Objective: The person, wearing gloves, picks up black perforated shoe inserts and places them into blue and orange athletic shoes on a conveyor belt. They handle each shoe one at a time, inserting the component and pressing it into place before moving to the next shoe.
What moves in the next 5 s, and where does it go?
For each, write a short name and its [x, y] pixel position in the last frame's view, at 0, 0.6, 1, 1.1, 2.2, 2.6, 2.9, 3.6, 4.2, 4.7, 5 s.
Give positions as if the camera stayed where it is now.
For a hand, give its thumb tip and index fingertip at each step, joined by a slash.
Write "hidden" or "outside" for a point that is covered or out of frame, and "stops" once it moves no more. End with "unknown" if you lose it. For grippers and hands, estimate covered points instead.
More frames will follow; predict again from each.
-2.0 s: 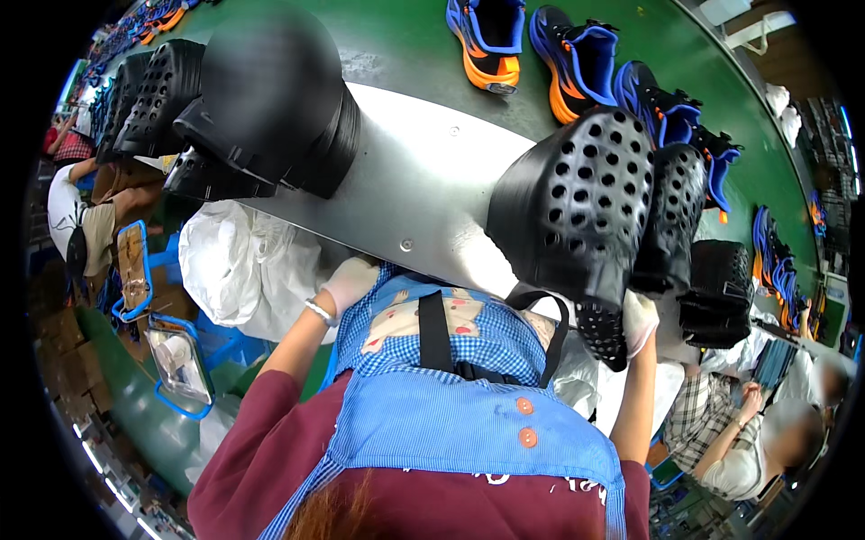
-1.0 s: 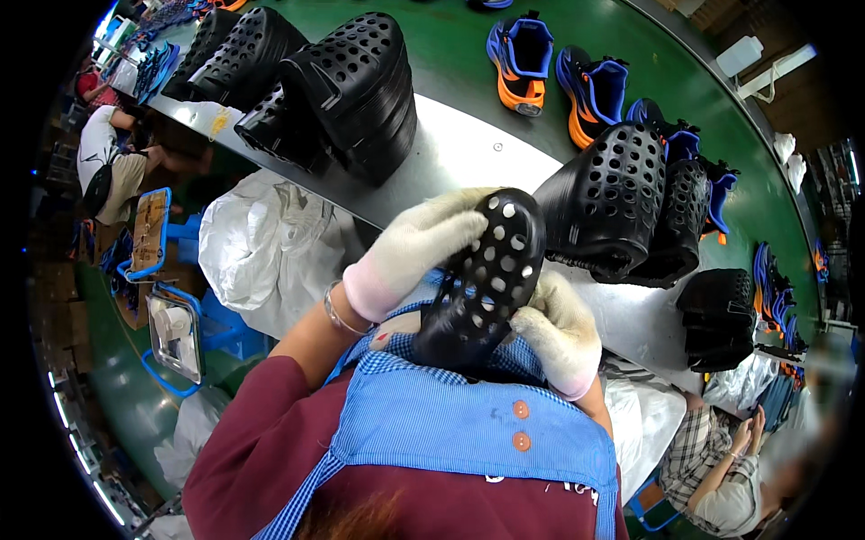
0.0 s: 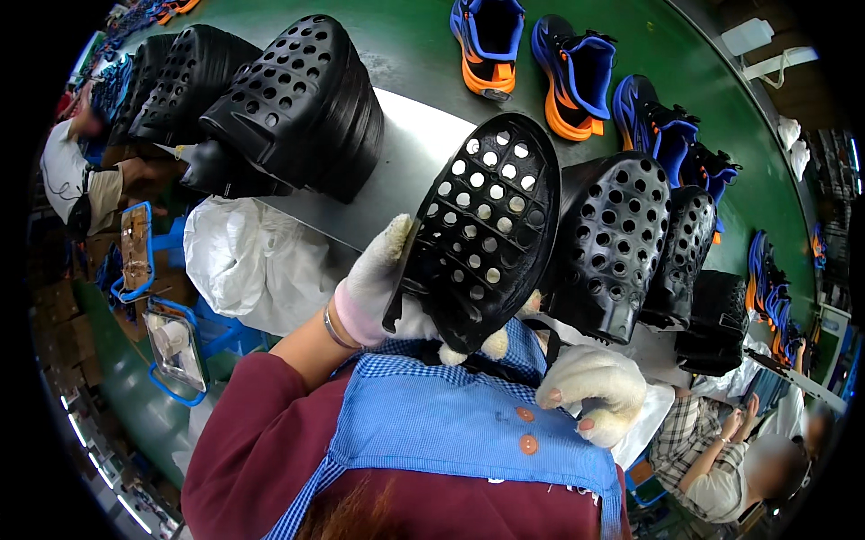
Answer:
black perforated shoe insert: [480, 232] [504, 240] [539, 179] [603, 193] [662, 208] [634, 247] [634, 247] [654, 254] [547, 300] [642, 347] [642, 347]
stack of black shoe inserts: [608, 243] [608, 243] [608, 243] [608, 243] [608, 243] [608, 243] [608, 243] [640, 261] [532, 300] [613, 331] [613, 331]
stack of black shoe inserts: [680, 256] [680, 256] [680, 256] [680, 256] [680, 256] [699, 273] [657, 274] [639, 256] [649, 335] [684, 345] [684, 345]
blue and orange athletic shoe: [487, 45] [487, 45] [487, 45] [487, 45] [487, 45] [502, 13] [486, 23] [592, 87] [592, 87] [592, 87] [589, 75]
blue and orange athletic shoe: [573, 78] [573, 78] [573, 78] [573, 78] [573, 78] [573, 78] [573, 78] [573, 78] [573, 78] [573, 78] [640, 122]
left hand: [412, 206]/[502, 225] [441, 223]/[522, 241] [550, 298]/[526, 136] [629, 317]/[594, 124] [675, 306]/[711, 218] [523, 61]/[514, 15] [504, 57]/[493, 48] [555, 160]/[590, 180] [500, 205]/[527, 215] [613, 166]/[622, 127] [617, 165]/[615, 134]
right hand: [572, 433]/[547, 396] [574, 427]/[558, 391] [629, 415]/[634, 383] [641, 394]/[663, 360] [650, 317]/[679, 284] [713, 354]/[705, 288] [689, 285]/[676, 253] [643, 246]/[623, 221] [650, 305]/[650, 284] [726, 328]/[737, 318] [715, 352]/[733, 331]

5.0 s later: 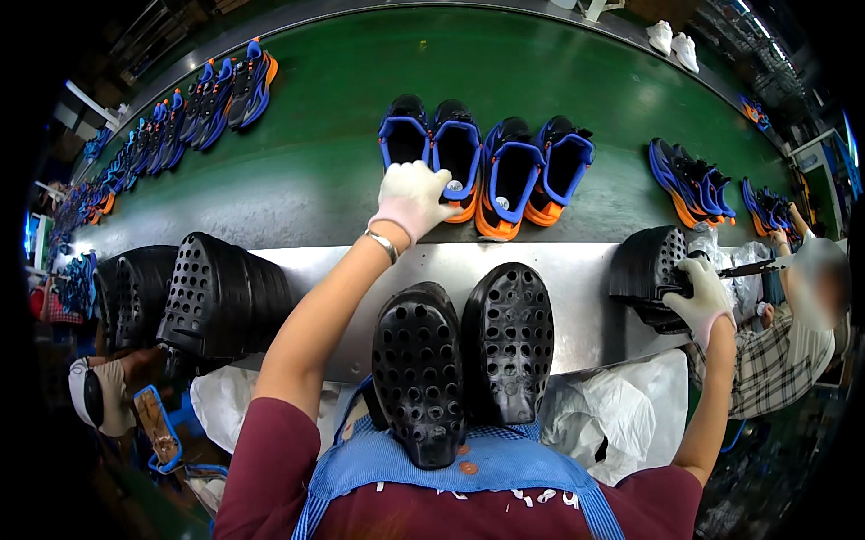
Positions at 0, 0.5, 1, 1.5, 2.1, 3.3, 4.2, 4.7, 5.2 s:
blue and orange athletic shoe: [404, 146] [393, 171] [397, 182] [369, 165] [422, 167] [432, 163] [420, 164] [407, 162] [394, 157]
blue and orange athletic shoe: [456, 158] [449, 145] [450, 160] [420, 148] [458, 162] stops
black perforated shoe insert: [668, 263] [675, 266] [704, 258] [650, 249] [506, 178] [462, 167] hidden hidden hidden
left hand: [457, 208]/[442, 184] [461, 170]/[432, 167] [465, 198]/[439, 185] [418, 179]/[406, 165] [439, 110]/[490, 126] [467, 210]/[456, 207] [453, 207]/[444, 213] [443, 209]/[433, 217] [421, 206]/[407, 205]
right hand: [673, 299]/[683, 266] [683, 310]/[691, 271] [707, 306]/[722, 263] [660, 308]/[674, 251] [545, 241]/[532, 176] [472, 168]/[500, 155] [403, 152]/[426, 145] [407, 150]/[424, 154] [741, 242]/[747, 233]

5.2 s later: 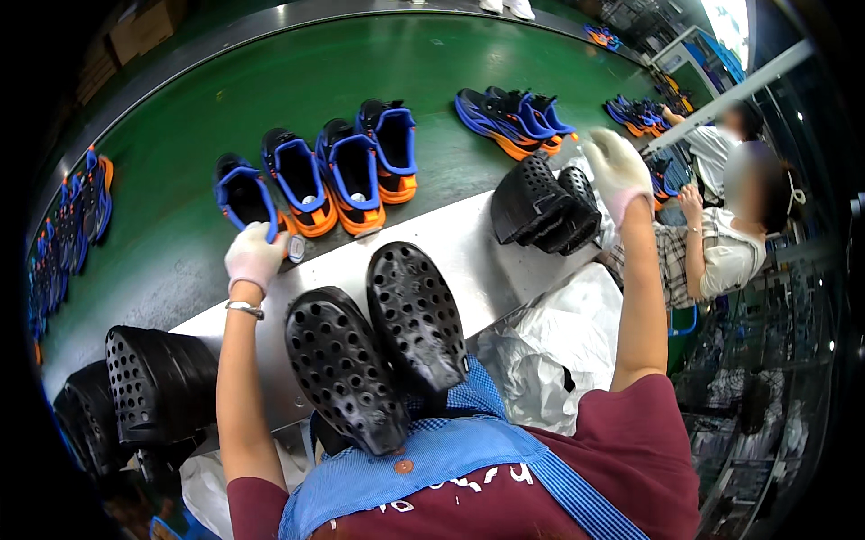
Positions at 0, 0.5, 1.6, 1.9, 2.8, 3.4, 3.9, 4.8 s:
blue and orange athletic shoe: [249, 200] [234, 209] [212, 223] stops
blue and orange athletic shoe: [299, 182] [299, 182] [299, 182] [299, 182] [263, 183] [255, 188] [252, 186] [226, 213]
blue and orange athletic shoe: [350, 175] [350, 175] [350, 175] [350, 175] [350, 175] [350, 175] [350, 175] [294, 185]
black perforated shoe insert: [578, 193] [578, 198] [304, 218] [297, 210] hidden hidden hidden hidden
left hand: [285, 235]/[273, 239] [265, 235]/[249, 228] [282, 216]/[308, 199] [285, 214]/[299, 216] [308, 227]/[302, 227] [289, 229]/[289, 234] [286, 224]/[282, 234] [340, 226]/[328, 226]
right hand: [587, 145]/[593, 135] [577, 218]/[596, 205] [339, 227]/[349, 197] [324, 215]/[346, 202] [289, 202]/[292, 195] [269, 186]/[275, 186] [380, 139]/[374, 126] [552, 216]/[557, 196]

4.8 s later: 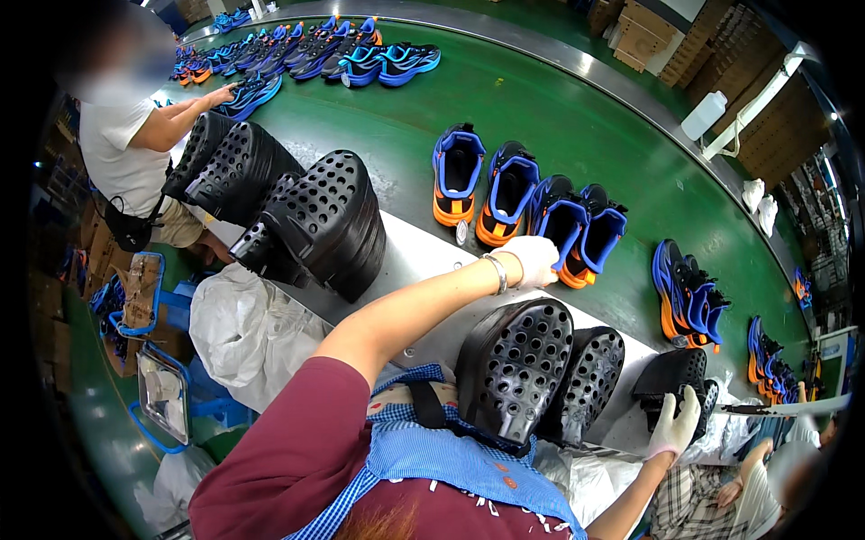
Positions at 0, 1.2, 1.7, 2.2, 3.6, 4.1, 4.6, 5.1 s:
blue and orange athletic shoe: [554, 223] [533, 220] [525, 216] [498, 205] [514, 203] [505, 201] [501, 198] [493, 198]
black perforated shoe insert: [687, 381] hidden hidden [607, 249] [538, 222] hidden hidden hidden
left hand: [553, 278]/[543, 269] [536, 266]/[529, 260] [538, 274]/[529, 258] [607, 207]/[629, 231] [533, 265]/[528, 251] [525, 261]/[512, 260] [523, 256]/[510, 257] [515, 249]/[500, 257]
right hand: [673, 398]/[687, 387] [675, 377]/[701, 359] [690, 402]/[720, 384] [626, 306]/[655, 272] [553, 225]/[576, 231] [516, 222]/[528, 222] [508, 196]/[509, 192] [504, 190]/[513, 196]

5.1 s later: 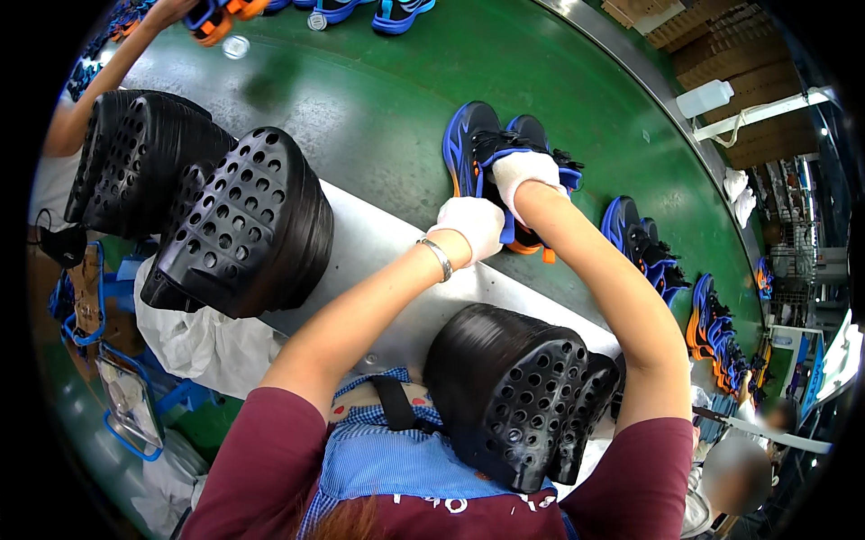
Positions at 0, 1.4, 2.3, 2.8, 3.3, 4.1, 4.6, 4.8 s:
blue and orange athletic shoe: [480, 165] [462, 147] [462, 156] [487, 154] [486, 148] [428, 123] stops
blue and orange athletic shoe: [543, 169] [543, 169] [500, 145] [542, 191] [542, 191] [542, 191] [529, 189] [541, 192]
pair of blue and orange athletic shoes: [642, 247] [642, 247] [642, 247] [616, 230] [608, 229] [594, 232] stops
left hand: [502, 229]/[482, 234] [474, 225]/[469, 217] [481, 228]/[479, 223] [492, 226]/[488, 219] [477, 216]/[467, 206] [531, 246]/[533, 230] [531, 269]/[523, 250] [527, 259]/[526, 247]
right hand: [495, 156]/[502, 161] [507, 189]/[515, 188] [487, 163]/[506, 164] [549, 220]/[561, 214] [622, 282]/[622, 261] [684, 408]/[689, 404] [647, 411]/[673, 404] [658, 411]/[674, 407]

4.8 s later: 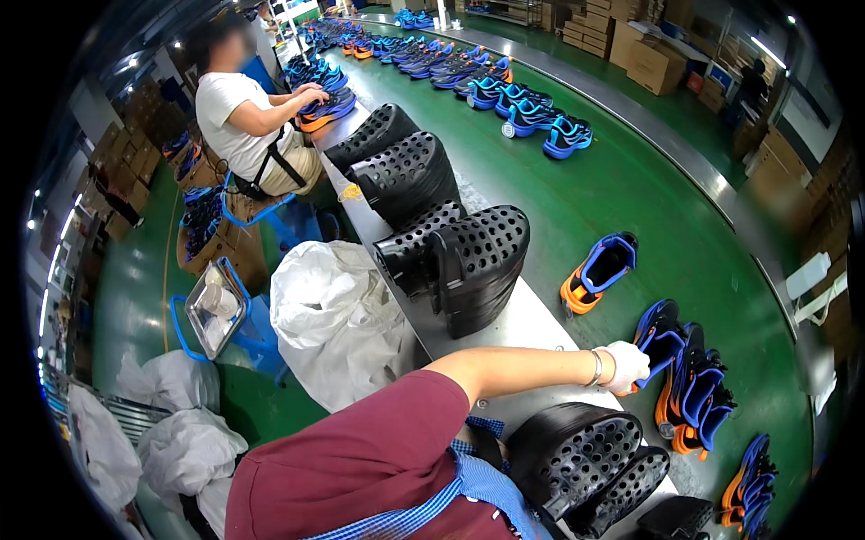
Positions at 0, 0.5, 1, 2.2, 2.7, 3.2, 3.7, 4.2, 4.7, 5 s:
blue and orange athletic shoe: [655, 342] [660, 338] [637, 327] [635, 314] [642, 317] [636, 308] [637, 309] [632, 316] [621, 313] [625, 302]
black perforated shoe insert: hidden hidden [705, 384] [659, 335] hidden hidden hidden hidden hidden hidden
left hand: [628, 389]/[630, 380] [628, 390]/[636, 378] [703, 398]/[706, 396] [635, 377]/[629, 372] [633, 379]/[635, 376] [629, 366]/[618, 362] [622, 364]/[611, 355] [629, 305]/[615, 298] [609, 302]/[608, 300] [612, 304]/[616, 295]
right hand: outside outside [706, 432]/[728, 410] [655, 328]/[668, 334] [652, 328]/[657, 331] [644, 318]/[648, 319] [650, 323]/[655, 331] [651, 516]/[650, 513] [583, 501]/[593, 492] [594, 489]/[603, 482]

